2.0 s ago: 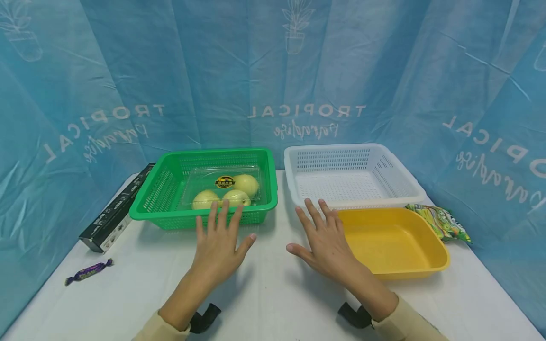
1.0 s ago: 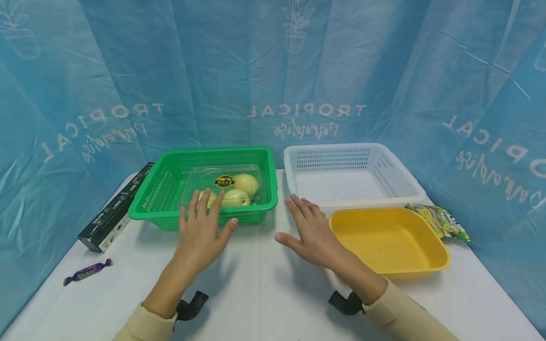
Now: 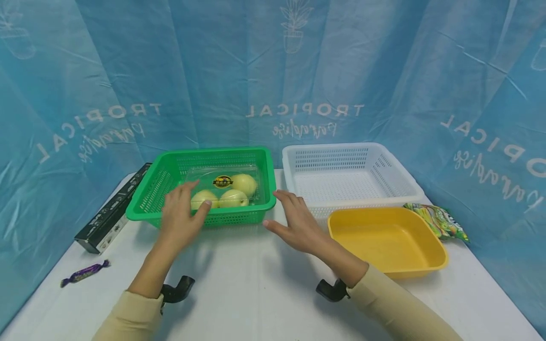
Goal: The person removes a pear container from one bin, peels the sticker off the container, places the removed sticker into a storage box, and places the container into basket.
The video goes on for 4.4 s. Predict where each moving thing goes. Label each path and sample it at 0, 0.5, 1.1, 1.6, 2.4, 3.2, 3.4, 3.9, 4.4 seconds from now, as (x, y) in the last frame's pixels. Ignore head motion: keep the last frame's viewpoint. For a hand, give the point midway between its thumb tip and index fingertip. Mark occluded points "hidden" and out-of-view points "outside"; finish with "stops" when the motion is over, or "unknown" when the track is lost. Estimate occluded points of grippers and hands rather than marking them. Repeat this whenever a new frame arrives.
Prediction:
left hand: (199, 190) (190, 183) (180, 176) (177, 173) (180, 170) (187, 170) stops
right hand: (264, 206) (261, 202) (259, 199) (256, 198) (252, 197) unknown

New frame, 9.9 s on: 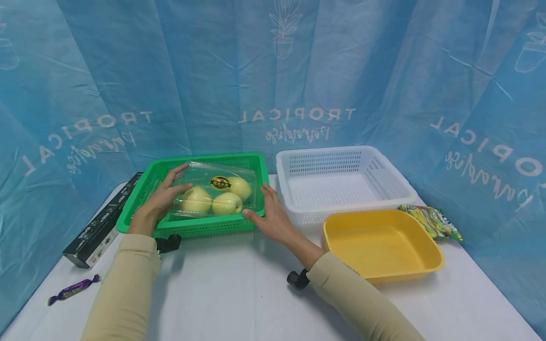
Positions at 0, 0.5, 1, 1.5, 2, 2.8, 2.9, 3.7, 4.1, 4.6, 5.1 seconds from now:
clear plastic pear container: (215, 191) (212, 191) (203, 181) (193, 169) (186, 167) (194, 186) (195, 189) (201, 222) (206, 244) (208, 266) (209, 277)
left hand: (185, 174) (182, 171) (167, 161) (150, 150) (136, 148) (134, 168) (135, 171) (137, 202) (143, 220) (149, 240) (153, 252)

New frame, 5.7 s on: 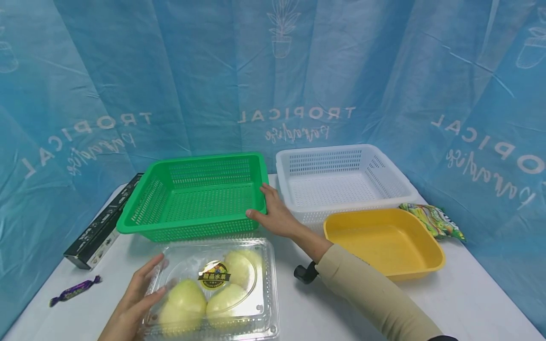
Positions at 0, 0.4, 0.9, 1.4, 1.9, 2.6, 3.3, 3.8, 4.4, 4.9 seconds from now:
clear plastic pear container: (212, 291) (217, 293) (226, 291) (236, 289) (242, 286) stops
left hand: (160, 266) (168, 266) (179, 265) (190, 261) (193, 262) (196, 259) unknown

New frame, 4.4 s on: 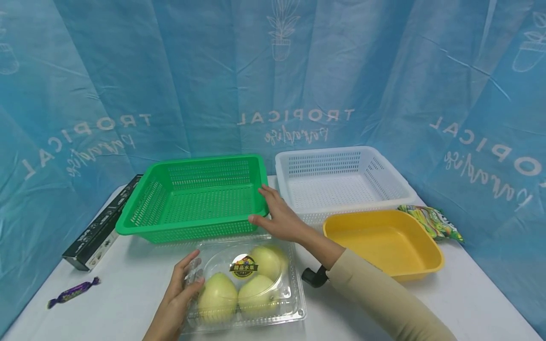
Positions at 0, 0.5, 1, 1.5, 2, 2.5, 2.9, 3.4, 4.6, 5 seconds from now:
right hand: (249, 201) (250, 204) (249, 206) (246, 213) (244, 222) (242, 231) (239, 237) (238, 244) (234, 258) (235, 261)

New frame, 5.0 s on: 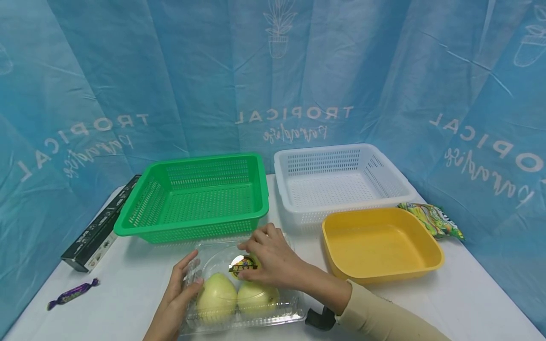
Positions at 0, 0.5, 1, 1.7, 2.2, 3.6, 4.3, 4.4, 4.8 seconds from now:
black and yellow sticker: (242, 265) (242, 265) (244, 266) (243, 268) (244, 270) (244, 268) (252, 253) (256, 250) (267, 240)
right hand: (234, 261) (235, 265) (236, 266) (235, 265) (237, 270) (237, 267) (247, 254) (250, 251) (260, 241)

